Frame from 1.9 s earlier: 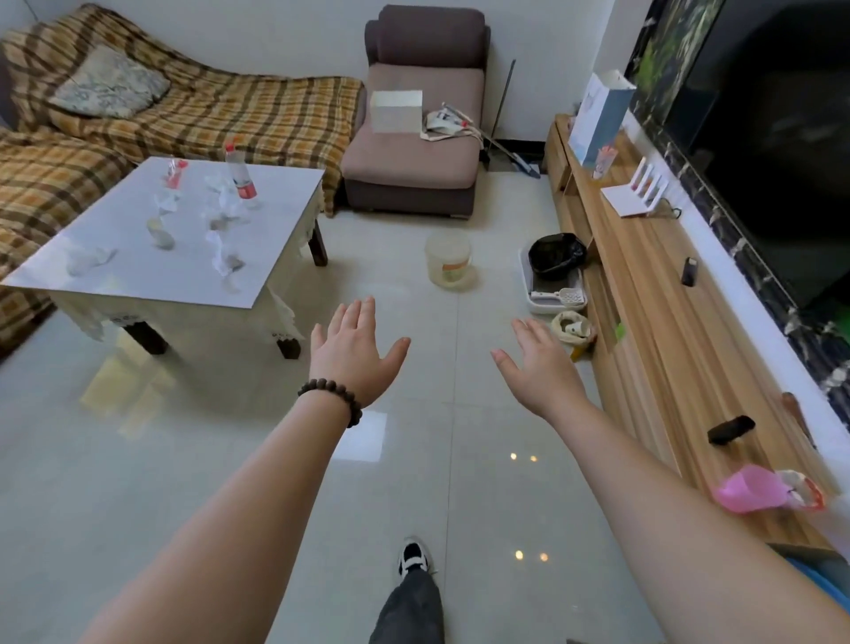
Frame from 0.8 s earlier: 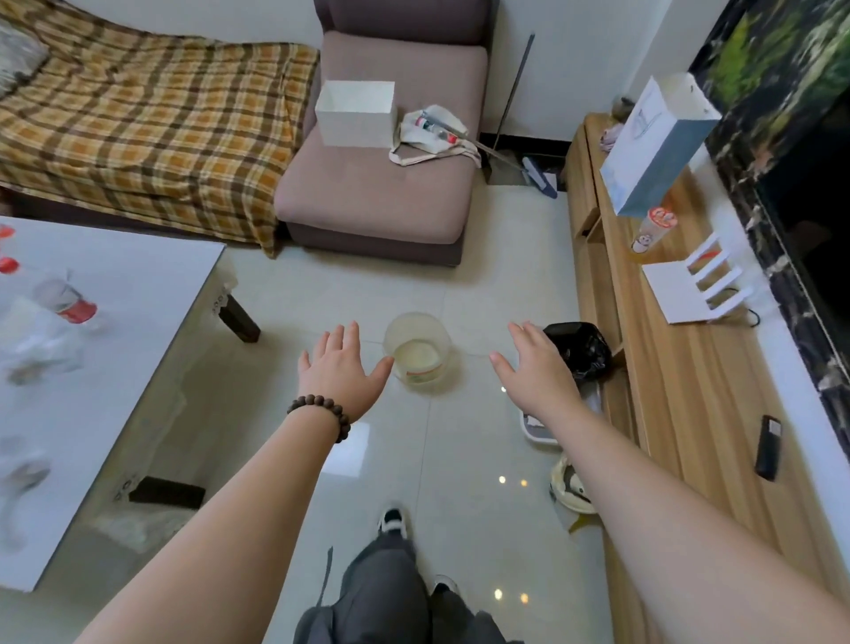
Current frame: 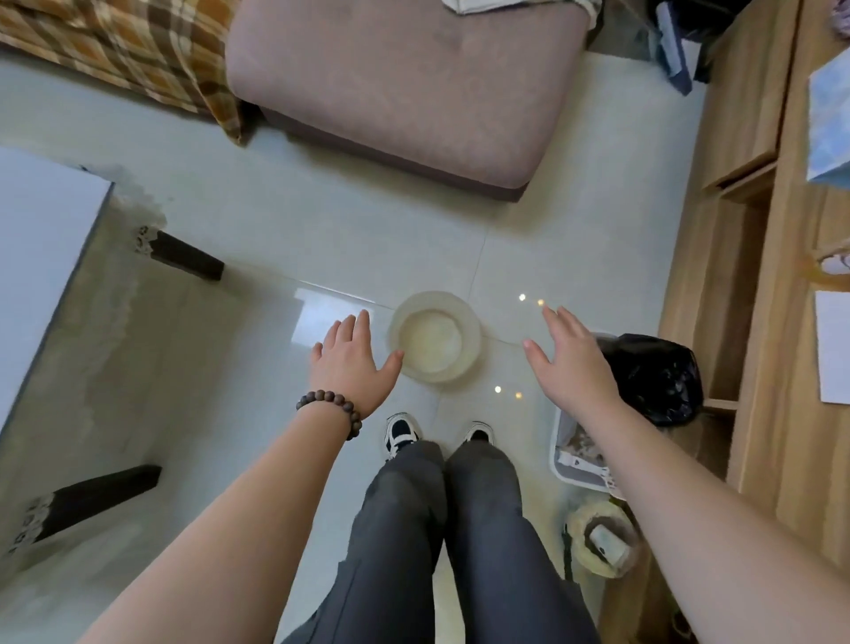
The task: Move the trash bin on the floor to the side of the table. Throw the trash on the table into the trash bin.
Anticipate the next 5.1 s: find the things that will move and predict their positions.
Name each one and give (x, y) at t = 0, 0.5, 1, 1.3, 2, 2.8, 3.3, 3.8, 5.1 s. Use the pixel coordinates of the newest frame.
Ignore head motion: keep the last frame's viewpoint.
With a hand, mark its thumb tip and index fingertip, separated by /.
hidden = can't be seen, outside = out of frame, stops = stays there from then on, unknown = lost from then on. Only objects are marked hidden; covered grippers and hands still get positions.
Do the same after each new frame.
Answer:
translucent plastic trash bin: (434, 337) (433, 339) (443, 328) (416, 309) (126, 382) outside outside outside outside
left hand: (396, 347)/(362, 309) (401, 344)/(388, 357) (404, 332)/(397, 343) (346, 337)/(344, 352) outside outside outside outside outside
right hand: (528, 338)/(545, 306) (483, 314)/(492, 291) (478, 296)/(486, 269) (466, 262)/(473, 221) (63, 310)/(49, 204) outside outside outside outside

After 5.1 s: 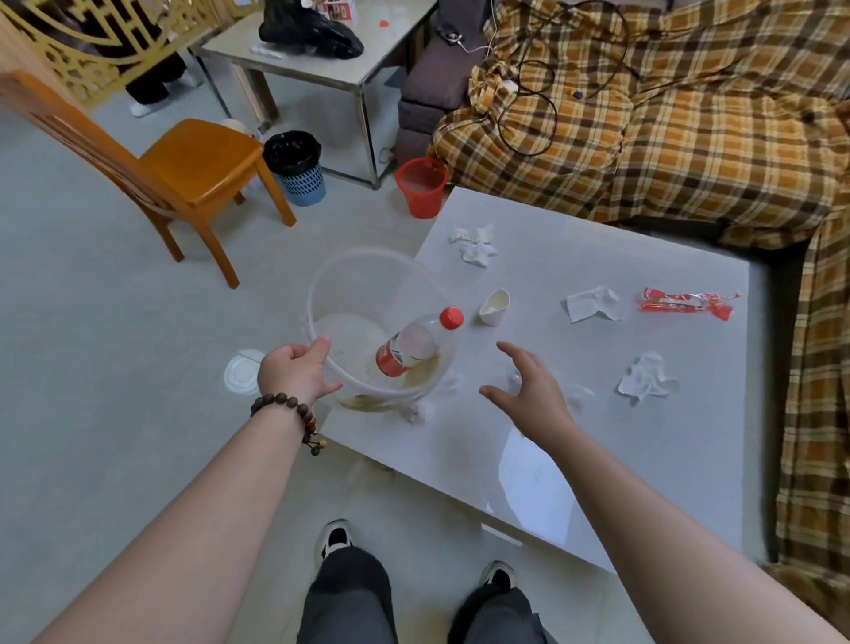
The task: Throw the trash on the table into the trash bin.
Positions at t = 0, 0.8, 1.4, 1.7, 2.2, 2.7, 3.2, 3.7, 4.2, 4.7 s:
translucent plastic trash bin: (380, 328) (327, 291) (354, 282) (368, 280) (429, 268) (442, 263) (437, 274) (432, 269) (450, 268) (545, 259)
plastic bottle with red cap: (416, 343) (362, 320) (375, 318) (407, 315) (456, 301) (467, 290) (460, 300) (460, 290) (485, 296) (575, 290)
crumpled clear plastic bag: (422, 402) (410, 402) (345, 282) (348, 305) (407, 293) (432, 296) (422, 304) (412, 294) hidden hidden
crumpled clear plastic bag: (564, 393) (564, 393) (564, 393) (564, 393) (564, 393) (527, 380) (522, 386) (493, 275) (428, 285) (510, 279)
left hand: (327, 336)/(319, 355) (277, 297)/(271, 312) (307, 286)/(292, 302) (315, 279)/(306, 299) (384, 270)/(371, 287) (401, 274)/(390, 292) (396, 286)/(385, 303) (388, 279)/(377, 300) (401, 275)/(389, 300) (494, 258)/(480, 280)
right hand: (481, 386)/(499, 342) (421, 406)/(419, 394) (362, 299)/(367, 275) (369, 315)/(391, 282) (512, 376)/(532, 360) (533, 382)/(545, 361) (544, 368)/(544, 376) (510, 258)/(505, 257) (455, 270)/(471, 235) (637, 339)/(660, 319)

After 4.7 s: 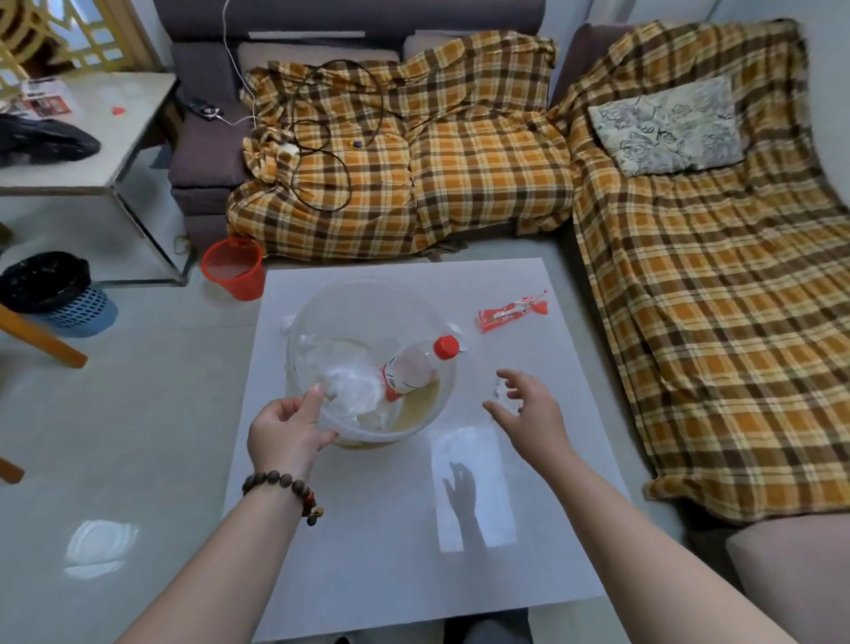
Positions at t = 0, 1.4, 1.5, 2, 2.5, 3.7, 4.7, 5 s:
translucent plastic trash bin: (372, 361) (447, 323) (454, 321) (475, 309) (411, 274) (247, 344) (266, 338) (288, 314)
plastic bottle with red cap: (416, 368) (478, 326) (486, 325) (527, 300) (446, 273) (285, 339) (307, 324) (323, 303)
crumpled clear plastic bag: (348, 385) (434, 347) (443, 346) (473, 343) (413, 308) (249, 377) (268, 369) (292, 348)
crumpled white tissue: (505, 394) (525, 349) (530, 318) (454, 320) (396, 285) (235, 352) (256, 344) (277, 319)
squashed paper cup: (354, 388) (354, 388) (354, 388) (354, 388) hidden (350, 389) (326, 324) (327, 332)
left hand: (317, 384)/(313, 411) (423, 345)/(419, 367) (432, 343)/(425, 364) (450, 329)/(439, 355) (381, 300)/(384, 322) (205, 372)/(204, 395) (235, 366)/(235, 390) (256, 343)/(256, 366)
right hand: (485, 402)/(496, 373) (538, 352)/(534, 344) (539, 326)/(537, 315) (477, 311)/(471, 281) (502, 308)/(502, 288) (363, 386)/(356, 375) (329, 332)/(330, 306) (333, 330)/(332, 298)

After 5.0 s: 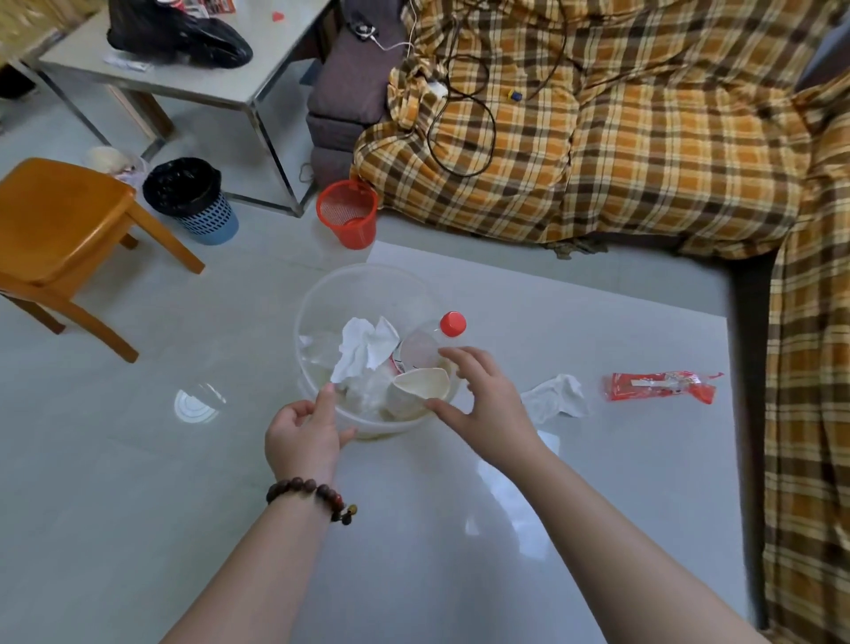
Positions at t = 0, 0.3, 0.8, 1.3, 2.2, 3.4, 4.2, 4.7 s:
translucent plastic trash bin: (377, 349) (404, 340) (441, 329) (485, 307) (586, 328) (554, 334) (522, 366) (320, 369)
plastic bottle with red cap: (425, 345) (445, 338) (482, 336) (523, 318) (631, 340) (594, 344) (606, 366) (372, 367)
crumpled clear plastic bag: (371, 393) (400, 378) (436, 366) (473, 344) (569, 366) (547, 371) hidden hidden
crumpled white tissue: (364, 347) (391, 336) (433, 325) (472, 298) hidden hidden hidden hidden
squashed paper cup: (418, 389) (438, 375) (465, 375) (500, 357) (602, 376) (564, 382) (460, 396) (373, 408)
flat white tissue: (555, 398) (555, 398) (534, 424) (581, 341) (553, 319) (528, 326) (448, 345) (271, 353)
red snack wrapper: (661, 386) (661, 386) (661, 386) (661, 386) (661, 386) (665, 410) (497, 346) (304, 354)
left hand: (330, 382)/(323, 408) (360, 365)/(352, 389) (400, 355)/(390, 373) (445, 330)/(430, 350) (544, 342)/(526, 363) (516, 350)/(504, 373) (450, 394)/(443, 422) (257, 403)/(254, 431)
right hand: (427, 399)/(438, 349) (538, 399)/(546, 369) (556, 412)/(555, 413) (617, 333)/(610, 329) (702, 354)/(695, 335) (658, 408)/(646, 407) (532, 356)/(490, 325) (448, 383)/(429, 341)

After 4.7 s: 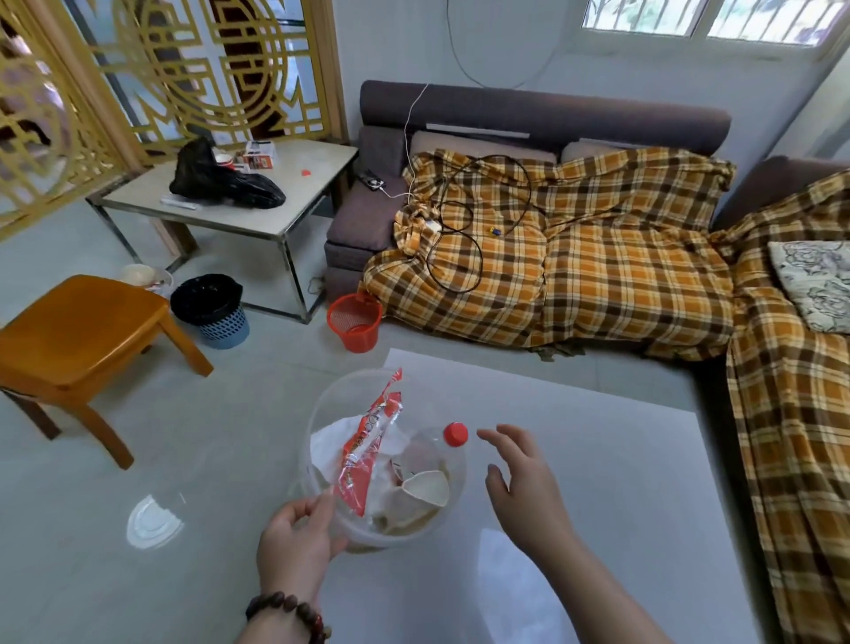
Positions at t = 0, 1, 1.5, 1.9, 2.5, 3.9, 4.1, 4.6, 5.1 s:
translucent plastic trash bin: (382, 457) (153, 508) (165, 413) (285, 351) (373, 312) (392, 284) (393, 286) (405, 285) (416, 275)
plastic bottle with red cap: (425, 454) (214, 492) (208, 419) (312, 364) (395, 328) (414, 302) (415, 305) (427, 304) (443, 295)
squashed paper cup: (421, 493) (204, 536) (185, 450) (295, 384) (377, 341) (394, 313) (395, 315) (404, 314) (389, 332)
flat white tissue: (339, 445) (92, 506) (130, 392) (261, 331) (360, 293) (381, 265) (382, 267) (395, 261) (409, 246)
red snack wrapper: (369, 445) (132, 498) (154, 401) (280, 338) (370, 305) (390, 276) (391, 278) (401, 273) (404, 255)
small crumpled white tissue: (433, 428) (433, 428) (433, 428) (433, 428) (426, 423) (401, 290) (402, 292) (415, 289) (440, 267)
twisted white tissue: (412, 408) (412, 408) (412, 408) (412, 408) (412, 408) (424, 400) (427, 408) (435, 318) (421, 295)
left hand: (333, 488)/(327, 514) (78, 563)/(82, 571) (103, 429)/(103, 440) (242, 350)/(236, 360) (338, 305)/(336, 310) (358, 277)/(353, 281) (358, 277)/(354, 282) (369, 273)/(362, 280) (381, 261)/(378, 272)
right hand: (493, 465)/(475, 431) (371, 563)/(386, 529) (292, 491)/(317, 474) (371, 446)/(391, 435) (429, 424)/(432, 423) (405, 397)/(424, 386) (407, 409)/(417, 404) (421, 314)/(425, 303) (403, 281)/(422, 251)

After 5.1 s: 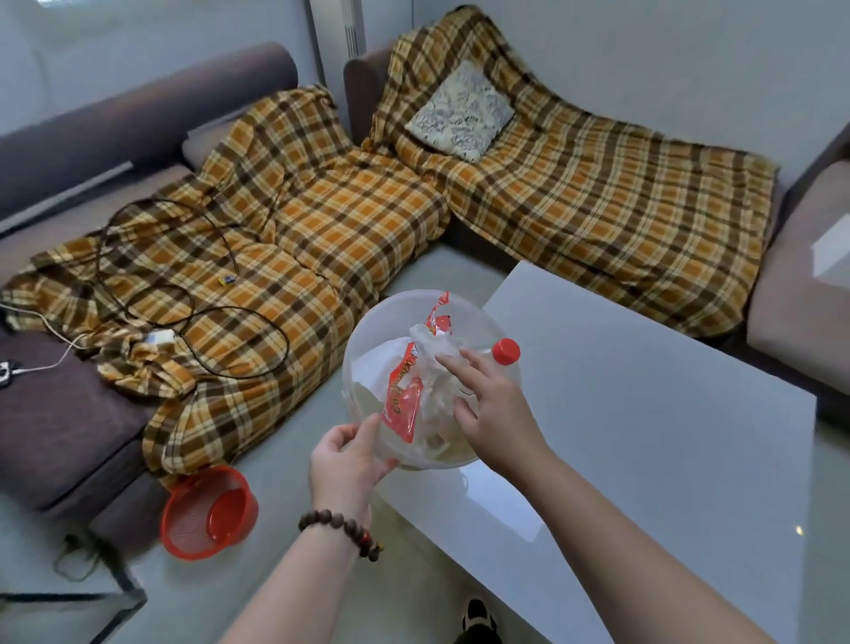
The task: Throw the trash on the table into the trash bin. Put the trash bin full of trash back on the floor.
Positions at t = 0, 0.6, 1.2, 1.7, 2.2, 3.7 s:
translucent plastic trash bin: (430, 380) (529, 439) outside outside outside (789, 472)
plastic bottle with red cap: (491, 363) (588, 455) outside outside outside (814, 473)
squashed paper cup: (468, 453) (568, 499) outside outside outside (814, 494)
flat white tissue: (376, 368) (469, 406) outside outside outside (762, 458)
red snack wrapper: (409, 378) (502, 430) outside outside outside (775, 470)
small crumpled white tissue: (428, 348) (538, 415) outside outside outside (788, 461)
twisted white tissue: (444, 389) (528, 455) outside outside outside (768, 488)
left hand: (375, 414)/(378, 428) (454, 453)/(453, 467) outside outside outside (762, 482)/(764, 487)
right hand: (459, 398)/(435, 352) (612, 487)/(647, 468) outside outside outside (831, 503)/(823, 502)

